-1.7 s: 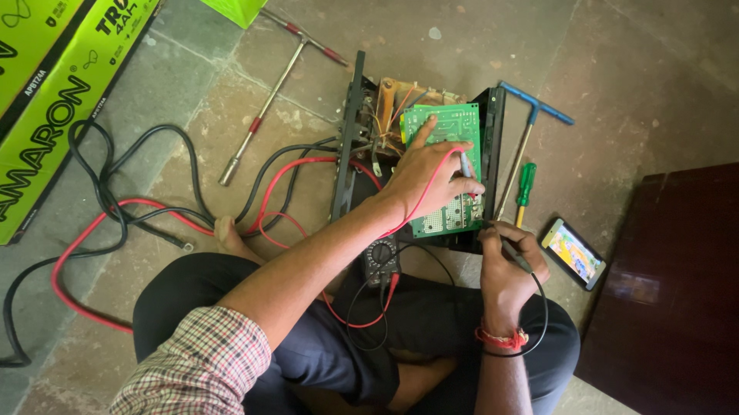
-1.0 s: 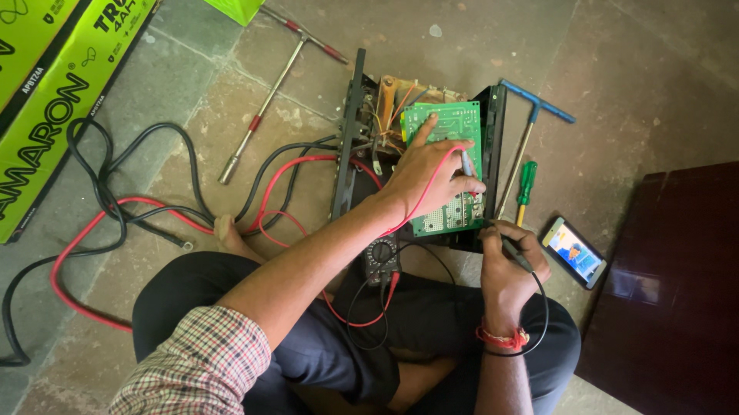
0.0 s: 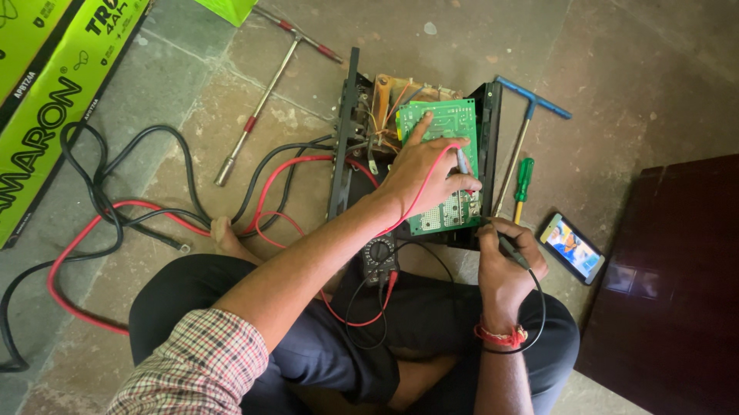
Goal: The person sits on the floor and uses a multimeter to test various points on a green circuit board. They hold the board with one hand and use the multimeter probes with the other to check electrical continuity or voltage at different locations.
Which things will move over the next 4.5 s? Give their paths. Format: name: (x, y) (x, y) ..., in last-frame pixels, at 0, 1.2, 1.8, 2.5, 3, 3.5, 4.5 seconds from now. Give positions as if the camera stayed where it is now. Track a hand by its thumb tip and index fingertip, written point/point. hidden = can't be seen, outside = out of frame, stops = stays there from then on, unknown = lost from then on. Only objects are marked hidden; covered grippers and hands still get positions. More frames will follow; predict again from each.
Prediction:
black multimeter probe: (507, 247) (501, 245) (501, 245) (492, 237) stops
right hand: (490, 225)/(494, 223) (484, 225)/(490, 223) (484, 225)/(489, 223) (477, 221)/(484, 213) stops

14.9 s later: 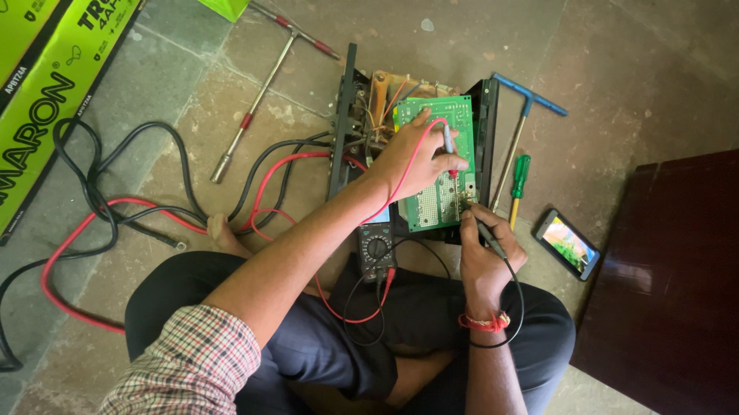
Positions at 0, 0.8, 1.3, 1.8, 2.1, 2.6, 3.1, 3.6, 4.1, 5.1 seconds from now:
right hand: (470, 212)/(476, 207) (471, 214)/(478, 207) (471, 213)/(477, 207) (474, 217)/(479, 216) (474, 217)/(479, 214) (476, 219)/(480, 217) (472, 227)/(477, 225) (473, 228)/(476, 224) (473, 224)/(478, 221) (469, 220)/(475, 215)

